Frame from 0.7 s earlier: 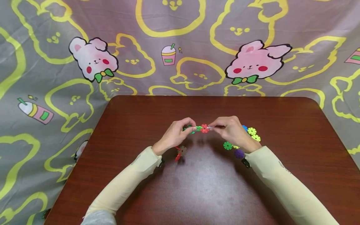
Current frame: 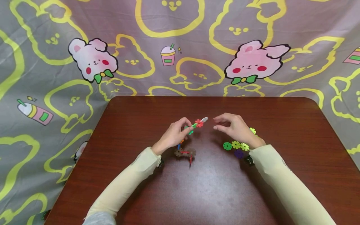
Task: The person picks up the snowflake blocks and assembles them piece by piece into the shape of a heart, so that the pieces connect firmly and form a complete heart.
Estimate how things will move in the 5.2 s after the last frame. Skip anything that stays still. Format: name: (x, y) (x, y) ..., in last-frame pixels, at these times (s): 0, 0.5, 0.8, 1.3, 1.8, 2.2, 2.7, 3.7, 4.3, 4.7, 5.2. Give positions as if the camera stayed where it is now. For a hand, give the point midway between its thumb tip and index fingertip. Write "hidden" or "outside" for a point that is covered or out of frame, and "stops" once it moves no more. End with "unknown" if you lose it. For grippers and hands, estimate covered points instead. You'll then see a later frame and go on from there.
white snowflake block: (205, 119) (194, 117) (190, 118) (188, 119) (188, 119) (187, 119) (187, 119) (187, 119) (187, 119) (187, 118) (190, 118)
light green snowflake block: (227, 146) (227, 145) (226, 144) (220, 145) (215, 149) (213, 157) (210, 157) (208, 155) (206, 157) (202, 157) (199, 159)
left hand: (192, 128) (188, 130) (186, 130) (185, 133) (202, 146) (204, 150) (204, 152) (204, 150) (202, 150) stops
right hand: (214, 125) (223, 144) (224, 146) (219, 147) (215, 150) (214, 156) (210, 158) (208, 155) (216, 149) (234, 142) (233, 144)

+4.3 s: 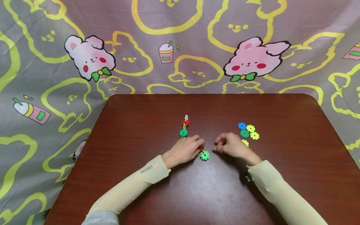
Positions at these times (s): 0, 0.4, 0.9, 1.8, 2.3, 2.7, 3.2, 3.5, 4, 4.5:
multicolored snowflake block chain: (183, 135) (181, 133) (179, 138) (180, 133) (177, 140) stops
light green snowflake block: (205, 156) (201, 155) (198, 158) stops
yellow snowflake block: (234, 142) (234, 142) (233, 142) (210, 149) (205, 151) stops
left hand: (201, 148) (199, 147) (199, 147) (191, 148) (195, 165) stops
right hand: (215, 147) (233, 140) (232, 142) (209, 151) (206, 153) (204, 155) stops

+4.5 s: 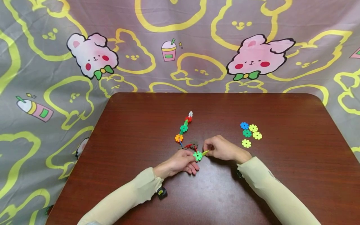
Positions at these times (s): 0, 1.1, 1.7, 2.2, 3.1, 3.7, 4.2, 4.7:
multicolored snowflake block chain: (179, 138) (179, 137) (177, 137) (174, 132) (173, 129) (178, 126) stops
white snowflake block: (191, 114) (191, 114) (191, 114) (192, 113) (194, 112) (199, 110) stops
light green snowflake block: (198, 156) (197, 156) (195, 155) (188, 152) (183, 148) stops
yellow snowflake block: (205, 153) (204, 153) (201, 152) (194, 152) (191, 150) stops
purple snowflake block: (239, 150) (239, 150) (239, 150) (238, 150) (235, 150) (219, 150) (202, 151) (198, 151)
left hand: (197, 162) (197, 161) (196, 159) (185, 154) (184, 140) (189, 144) (188, 142) (188, 148)
right hand: (206, 155) (204, 155) (200, 154) (208, 148) (235, 151) (220, 151) (204, 150) (199, 150)

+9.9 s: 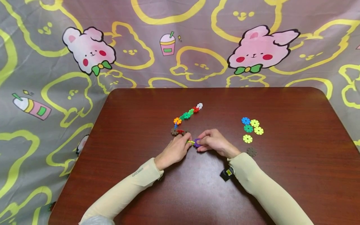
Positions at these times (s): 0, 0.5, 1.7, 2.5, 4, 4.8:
purple snowflake block: (197, 143) (197, 143) (194, 143) (193, 142) stops
yellow snowflake block: (247, 139) (247, 139) hidden (245, 138) (198, 140) (197, 139)
left hand: (191, 144) (190, 144) (188, 142) (186, 143) (184, 140) (188, 144)
right hand: (197, 142) (196, 142) (227, 134) (244, 139) (198, 142) (198, 140)

